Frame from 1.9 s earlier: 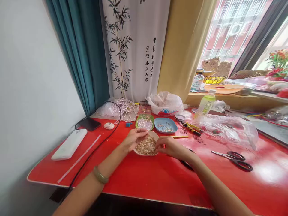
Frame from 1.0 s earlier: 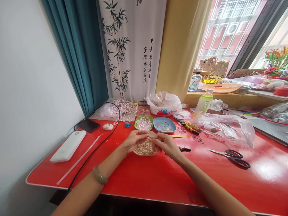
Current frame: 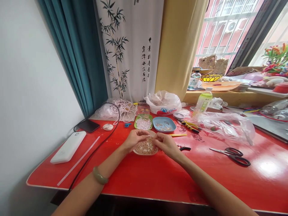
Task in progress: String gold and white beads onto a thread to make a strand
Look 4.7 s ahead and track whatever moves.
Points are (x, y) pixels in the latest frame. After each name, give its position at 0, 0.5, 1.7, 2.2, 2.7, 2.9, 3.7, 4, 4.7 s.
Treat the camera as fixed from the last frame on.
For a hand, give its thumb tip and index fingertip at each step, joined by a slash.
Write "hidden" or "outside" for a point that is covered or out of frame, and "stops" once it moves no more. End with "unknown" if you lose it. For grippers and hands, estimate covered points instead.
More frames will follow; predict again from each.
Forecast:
thread strung with gold and white beads: (179, 146) (179, 145) (165, 144) hidden hidden hidden (165, 141) (168, 145) (163, 141)
left hand: (149, 136)/(149, 135) (149, 135)/(148, 134) (145, 144)/(147, 144) (145, 149)/(147, 150) (147, 153)/(148, 150) (147, 152)/(147, 152) (147, 143)/(147, 142) (151, 138)/(153, 136) (166, 135)/(167, 134)
right hand: (153, 141)/(154, 144) (152, 140)/(153, 143) (158, 133)/(156, 133) (160, 134)/(159, 136) (159, 132)/(158, 135) (159, 132)/(158, 135) (159, 131)/(158, 132) (163, 127)/(163, 130) (193, 113)/(191, 114)

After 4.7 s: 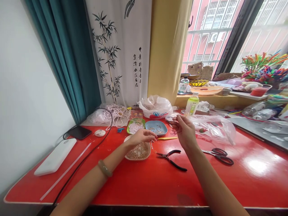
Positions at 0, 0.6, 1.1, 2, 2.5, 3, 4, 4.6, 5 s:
thread strung with gold and white beads: (152, 144) (151, 138) (153, 137) (174, 141) (159, 145) (161, 146) (166, 147) stops
left hand: (155, 138)/(157, 137) (149, 140)/(151, 137) (147, 142)/(150, 140) (139, 148)/(141, 148) (136, 151)/(138, 149) (138, 144)/(138, 145) (139, 141)/(139, 140) (139, 143)/(139, 141) (129, 128)/(131, 128)
right hand: (178, 117)/(177, 117) (180, 116)/(180, 118) (184, 116)/(184, 118) (184, 116)/(184, 117) (152, 131)/(152, 132) (146, 137)/(147, 140) (141, 146)/(142, 148) (140, 144)/(141, 147) (140, 143)/(143, 147)

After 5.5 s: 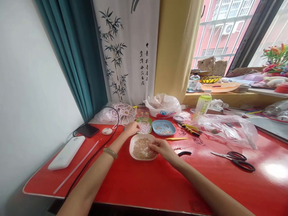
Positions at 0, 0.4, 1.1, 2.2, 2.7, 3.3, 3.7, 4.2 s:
left hand: (140, 130)/(140, 130) (146, 135)/(146, 134) (146, 138)/(145, 136) (136, 142)/(138, 143) (136, 146)/(137, 146) (136, 148)/(138, 147) (136, 145)/(137, 146) (143, 140)/(142, 140)
right hand: (149, 145)/(150, 149) (150, 142)/(151, 147) (148, 143)/(148, 149) (150, 141)/(150, 142) (150, 140)/(150, 140) (149, 142)/(150, 141) (148, 143)/(149, 143) (147, 145)/(148, 146)

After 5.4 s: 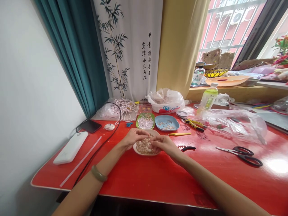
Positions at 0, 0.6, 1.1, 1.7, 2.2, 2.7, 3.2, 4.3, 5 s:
left hand: (149, 137)/(149, 136) (149, 138)/(148, 135) (139, 127)/(141, 128) (144, 127)/(144, 126) (144, 125)/(144, 125) (146, 122)/(146, 123) (149, 133)/(149, 131) (150, 133)/(149, 134) (150, 135)/(150, 133)

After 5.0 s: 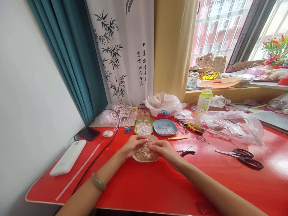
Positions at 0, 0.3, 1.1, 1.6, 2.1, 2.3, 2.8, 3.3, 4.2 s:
thread strung with gold and white beads: (180, 151) (180, 151) (179, 151) (179, 151) (180, 150) (181, 151) (167, 156) (167, 154) (175, 150)
left hand: (147, 140)/(148, 139) (147, 141)/(147, 140) (148, 143)/(148, 140) (148, 144)/(149, 142) (148, 141)/(149, 141) (149, 142)/(150, 143) (150, 140)/(151, 142) (145, 157)/(150, 153) (149, 151)/(149, 151)
right hand: (150, 146)/(149, 149) (150, 146)/(149, 149) (150, 146)/(150, 149) (150, 146)/(150, 150) (150, 145)/(149, 147) (152, 142)/(150, 145) (152, 144)/(153, 148) (155, 139)/(156, 144) (171, 124)/(169, 126)

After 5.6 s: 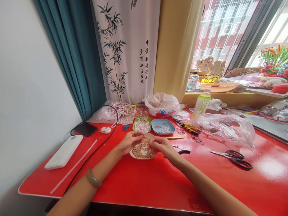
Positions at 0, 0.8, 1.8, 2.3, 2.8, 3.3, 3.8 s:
thread strung with gold and white beads: (176, 147) (176, 147) (175, 147) (175, 147) (176, 147) (166, 154) (166, 150)
left hand: (144, 137)/(143, 135) (146, 140)/(146, 137) (146, 140)/(146, 135) (147, 141)/(147, 136) (147, 141)/(147, 140) (140, 131)/(140, 129) (161, 144)/(162, 144)
right hand: (149, 143)/(150, 147) (149, 145)/(149, 149) (149, 145)/(150, 149) (150, 147)/(151, 150) (148, 143)/(148, 149) (153, 144)/(152, 147) (162, 134)/(161, 138)

